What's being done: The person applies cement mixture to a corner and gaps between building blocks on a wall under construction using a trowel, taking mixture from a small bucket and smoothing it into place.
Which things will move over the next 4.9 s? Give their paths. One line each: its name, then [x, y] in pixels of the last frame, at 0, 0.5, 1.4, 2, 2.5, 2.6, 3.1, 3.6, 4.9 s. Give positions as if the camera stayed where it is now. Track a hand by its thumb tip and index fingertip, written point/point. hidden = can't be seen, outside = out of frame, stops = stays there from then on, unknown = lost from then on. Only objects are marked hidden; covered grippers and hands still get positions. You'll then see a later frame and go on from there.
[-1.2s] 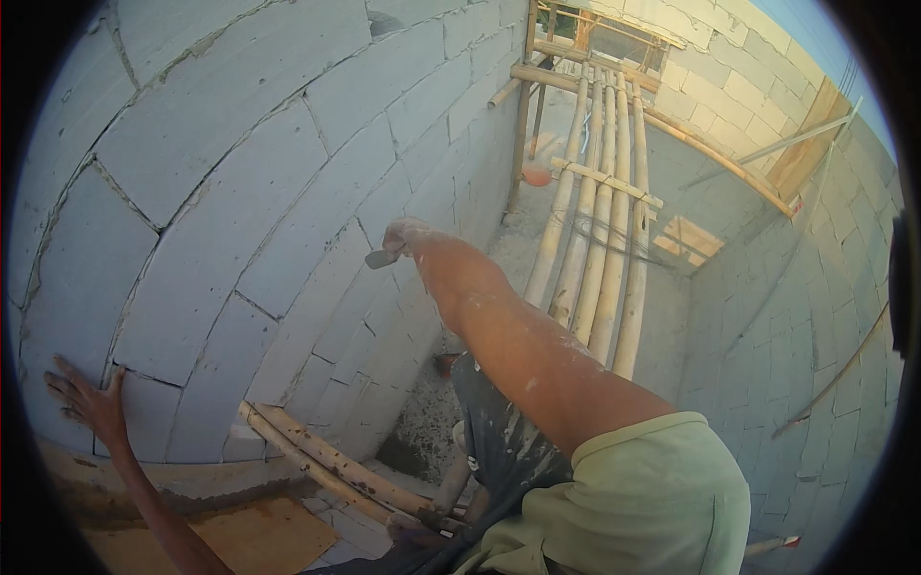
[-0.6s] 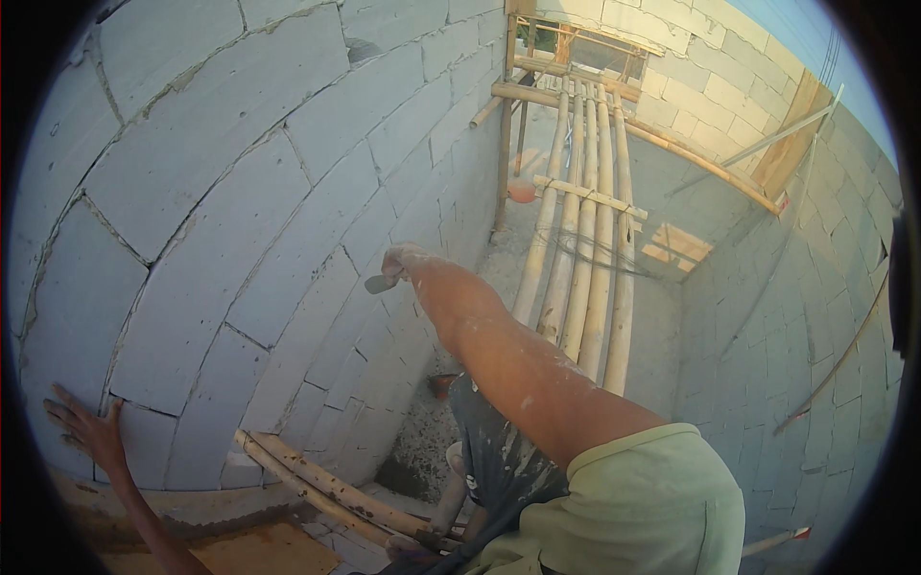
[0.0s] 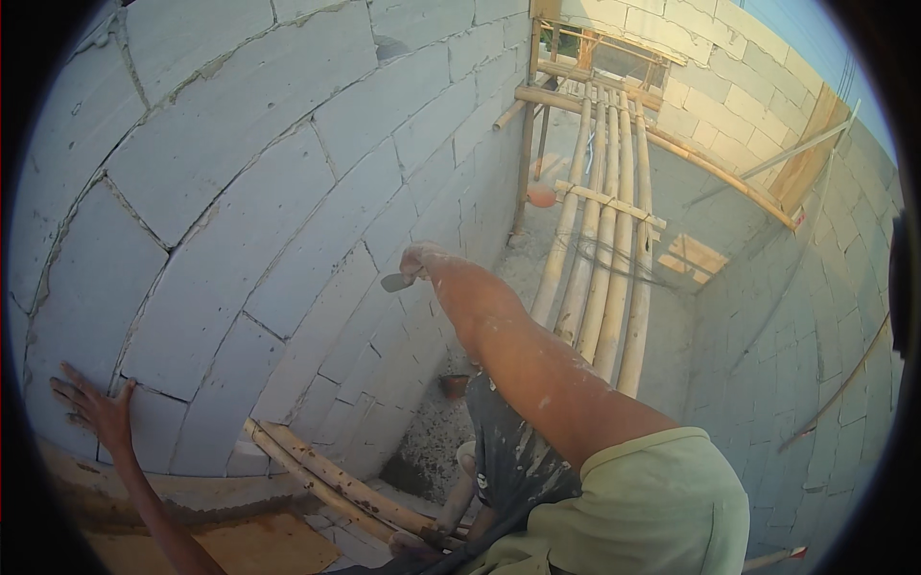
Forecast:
right hand: [416, 273]/[409, 276] [415, 277]/[410, 276] [413, 274]/[407, 275] [404, 279]/[409, 271] [399, 278]/[403, 273] [394, 274]/[397, 271] [406, 281]/[411, 274] [395, 275]/[391, 269] [400, 278]/[395, 273]

